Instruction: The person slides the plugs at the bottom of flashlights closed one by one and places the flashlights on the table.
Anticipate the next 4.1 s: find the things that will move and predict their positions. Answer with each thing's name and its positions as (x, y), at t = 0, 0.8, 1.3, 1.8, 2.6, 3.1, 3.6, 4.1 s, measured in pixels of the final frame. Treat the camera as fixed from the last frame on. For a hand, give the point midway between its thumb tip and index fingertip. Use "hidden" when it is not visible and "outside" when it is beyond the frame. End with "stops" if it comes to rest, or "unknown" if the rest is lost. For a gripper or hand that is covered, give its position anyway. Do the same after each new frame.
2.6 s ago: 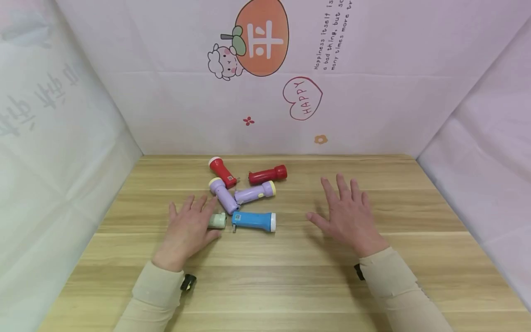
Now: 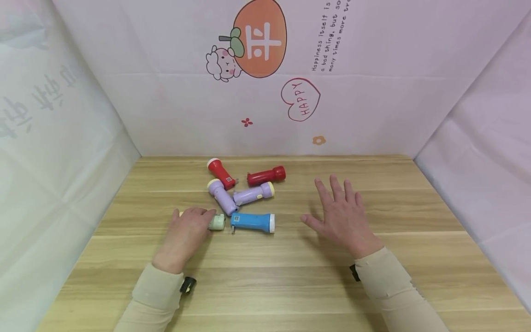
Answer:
pale green flashlight: (202, 221) (202, 221) (202, 220) (203, 218) (216, 216) (226, 216) (236, 217) (246, 219)
left hand: (216, 223) (215, 224) (214, 224) (216, 221) (228, 218) (238, 217) (249, 219) (258, 222)

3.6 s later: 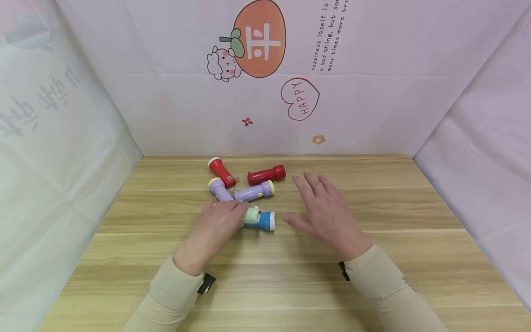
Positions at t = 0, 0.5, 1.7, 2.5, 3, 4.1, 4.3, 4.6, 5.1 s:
pale green flashlight: (236, 214) (246, 216) (253, 218) stops
left hand: (250, 217) (258, 219) (264, 220) stops
right hand: (294, 197) (284, 203) (275, 218) stops

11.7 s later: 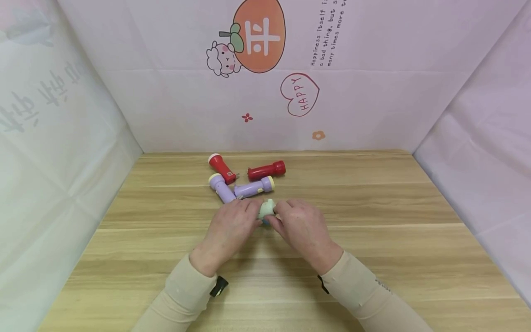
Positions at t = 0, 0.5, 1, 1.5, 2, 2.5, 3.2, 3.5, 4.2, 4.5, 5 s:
pale green flashlight: (252, 212) (251, 210) (251, 209) (250, 209) (249, 207) (249, 206) (244, 206) (237, 205) (228, 205) (225, 205) (216, 202)
left hand: (266, 212) (267, 211) (267, 210) (266, 211) (266, 209) (266, 208) (261, 210) (256, 212) (245, 201) (240, 204) (230, 205)
right hand: (278, 219) (278, 218) (277, 217) (277, 217) (276, 217) (275, 217) (277, 218) (280, 214) (287, 210) stops

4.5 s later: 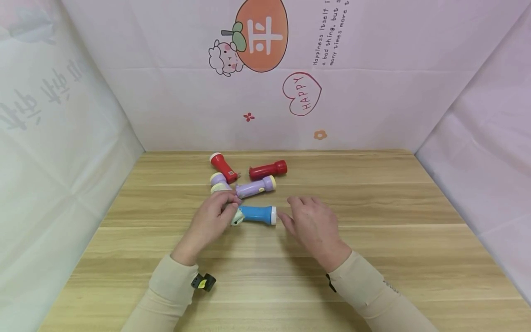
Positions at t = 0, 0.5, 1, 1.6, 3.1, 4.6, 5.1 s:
pale green flashlight: (227, 204) (218, 201) (211, 200) (200, 198) (180, 200) stops
left hand: (242, 204) (232, 204) (219, 198) (205, 198) (188, 203) (186, 207) (186, 207)

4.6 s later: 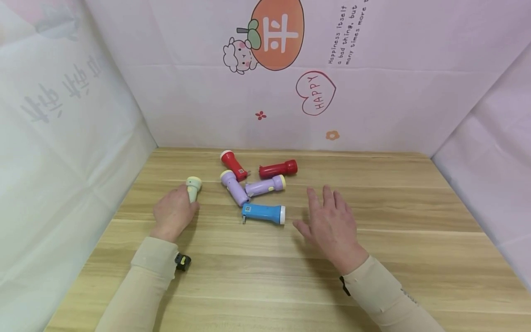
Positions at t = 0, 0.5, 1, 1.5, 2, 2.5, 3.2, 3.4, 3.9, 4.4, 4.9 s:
left hand: (196, 203) (196, 203) (196, 203) (195, 202) (199, 194) (208, 186) (226, 189) (230, 191) (239, 194) (241, 192) (242, 191)

